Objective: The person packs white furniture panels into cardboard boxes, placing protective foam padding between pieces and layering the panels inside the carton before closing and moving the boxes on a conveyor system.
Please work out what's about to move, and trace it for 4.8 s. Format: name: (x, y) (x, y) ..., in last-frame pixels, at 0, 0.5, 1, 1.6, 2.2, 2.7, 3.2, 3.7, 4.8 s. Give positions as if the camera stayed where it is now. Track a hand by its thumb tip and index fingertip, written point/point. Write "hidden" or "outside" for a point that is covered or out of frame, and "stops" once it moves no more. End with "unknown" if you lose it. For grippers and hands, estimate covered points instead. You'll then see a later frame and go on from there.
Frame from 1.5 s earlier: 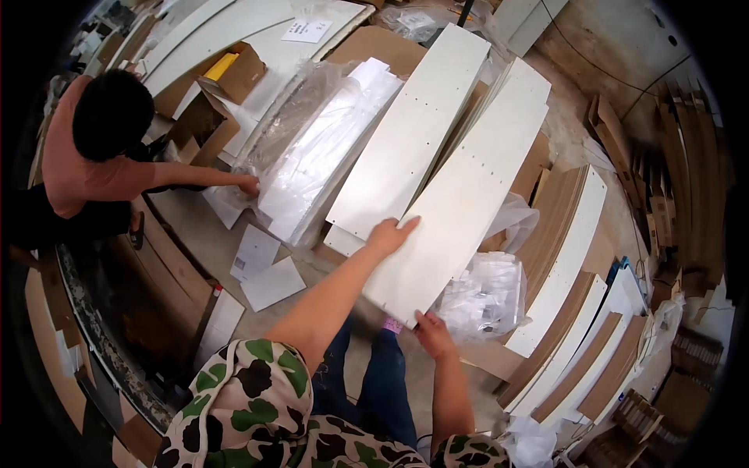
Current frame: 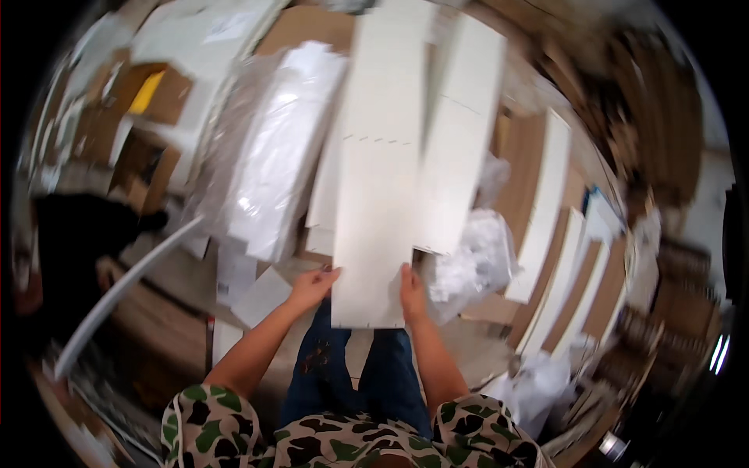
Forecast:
long white furniture panels with drilled holes: (380, 143) (409, 266) (538, 404) (623, 441) outside outside outside outside hidden
left hand: (339, 272)/(330, 285) (367, 219)/(374, 221) (549, 389)/(543, 358) (646, 428)/(647, 410) outside outside outside (535, 464)/(532, 465) (559, 373)/(555, 366)
right hand: (404, 267)/(400, 279) (460, 381)/(456, 390) (480, 464)/(480, 451) outside outside outside outside outside (578, 436)/(581, 433)

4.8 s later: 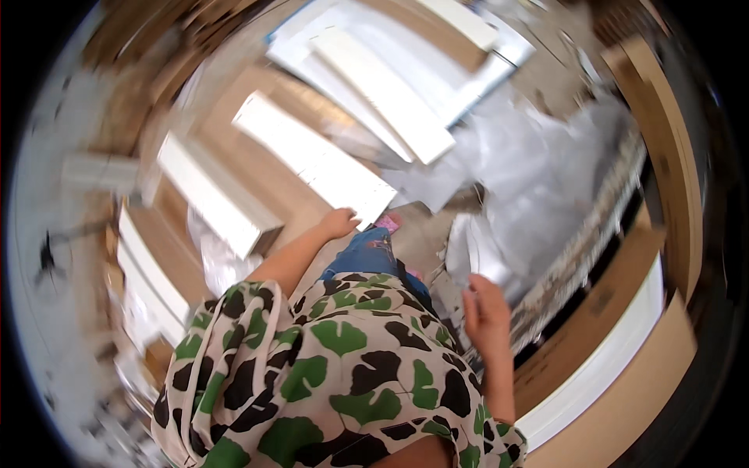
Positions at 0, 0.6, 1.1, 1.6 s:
left hand: (360, 220)/(353, 219) (300, 332)/(299, 338) (273, 283)/(273, 284) (256, 258)/(256, 254)
right hand: (469, 293)/(474, 279) (386, 244)/(382, 234) (363, 282)/(366, 275) (340, 320)/(346, 317)

